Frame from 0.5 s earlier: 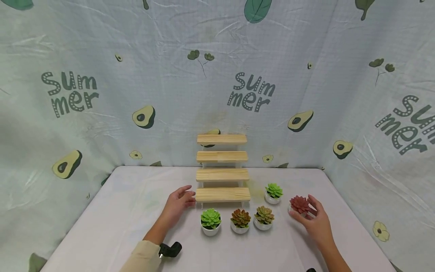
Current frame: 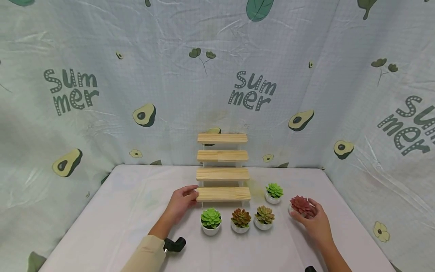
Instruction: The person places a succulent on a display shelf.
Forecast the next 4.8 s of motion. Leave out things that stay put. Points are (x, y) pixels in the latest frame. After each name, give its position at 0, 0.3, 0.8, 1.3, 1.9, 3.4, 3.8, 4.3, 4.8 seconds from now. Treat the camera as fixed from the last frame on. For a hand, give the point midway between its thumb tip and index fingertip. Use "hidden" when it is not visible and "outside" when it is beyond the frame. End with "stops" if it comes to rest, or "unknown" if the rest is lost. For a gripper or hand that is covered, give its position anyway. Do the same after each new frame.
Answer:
red succulent in white pot: (300, 207) (299, 207) (299, 207) (299, 206) (292, 194) (248, 161) (237, 156) (226, 147) (219, 138)
right hand: (297, 204) (296, 207) (296, 207) (295, 206) (287, 193) (245, 163) (234, 158) (223, 149) (216, 141)

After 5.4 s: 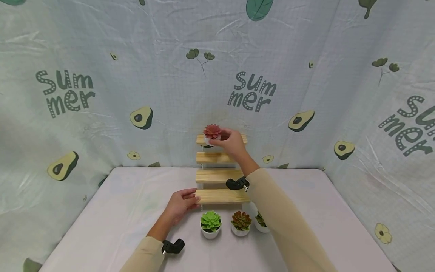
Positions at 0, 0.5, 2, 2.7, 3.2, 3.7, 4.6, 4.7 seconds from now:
right hand: (209, 137) (206, 134) (205, 133) (222, 140) (237, 151) (253, 167) (274, 188) (275, 190)

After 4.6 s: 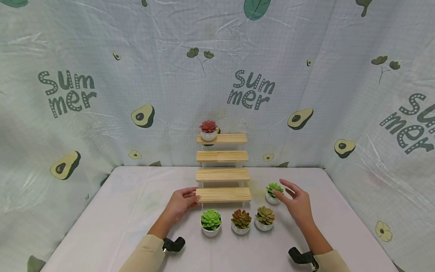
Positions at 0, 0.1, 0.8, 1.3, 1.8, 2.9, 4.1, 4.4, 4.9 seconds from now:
small bright green succulent in white pot: (274, 193) (274, 193) (274, 193) (274, 194) (274, 193) (274, 193) (276, 191) (276, 186) (275, 178)
right hand: (273, 185) (275, 187) (276, 192) (275, 193) (274, 193) (272, 194) (273, 191) (274, 186) (272, 179)

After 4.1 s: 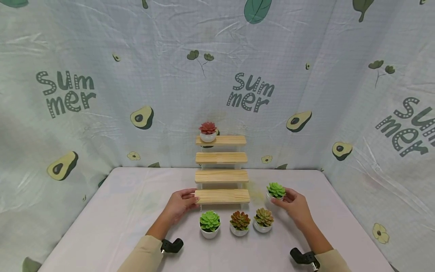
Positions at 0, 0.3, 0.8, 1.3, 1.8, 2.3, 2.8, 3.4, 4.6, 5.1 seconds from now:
small bright green succulent in white pot: (275, 193) (275, 188) (274, 180) (269, 168) (261, 161) (255, 152) (249, 144) (242, 136) (238, 132) (237, 132)
right hand: (272, 193) (272, 188) (271, 181) (266, 170) (258, 162) (251, 154) (246, 146) (239, 138) (235, 133) (234, 133)

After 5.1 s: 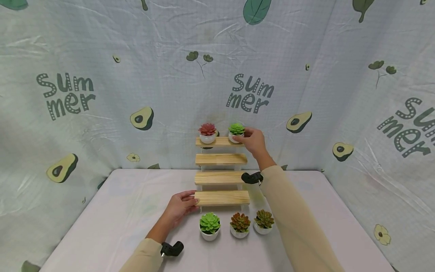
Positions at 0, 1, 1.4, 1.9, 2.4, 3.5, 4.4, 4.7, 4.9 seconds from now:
right hand: (233, 133) (237, 136) (244, 141) (251, 154) (257, 171) (261, 210) (261, 219) stops

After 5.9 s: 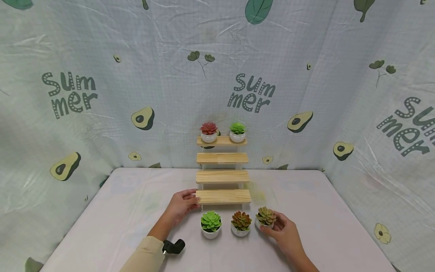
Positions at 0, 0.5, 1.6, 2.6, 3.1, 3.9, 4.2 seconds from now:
olive-yellow succulent in white pot: (265, 218) (262, 212) (248, 190) (233, 176) (226, 169) (217, 157) (213, 153)
right hand: (261, 218) (258, 210) (244, 189) (229, 177) (223, 170) (213, 158) (210, 155)

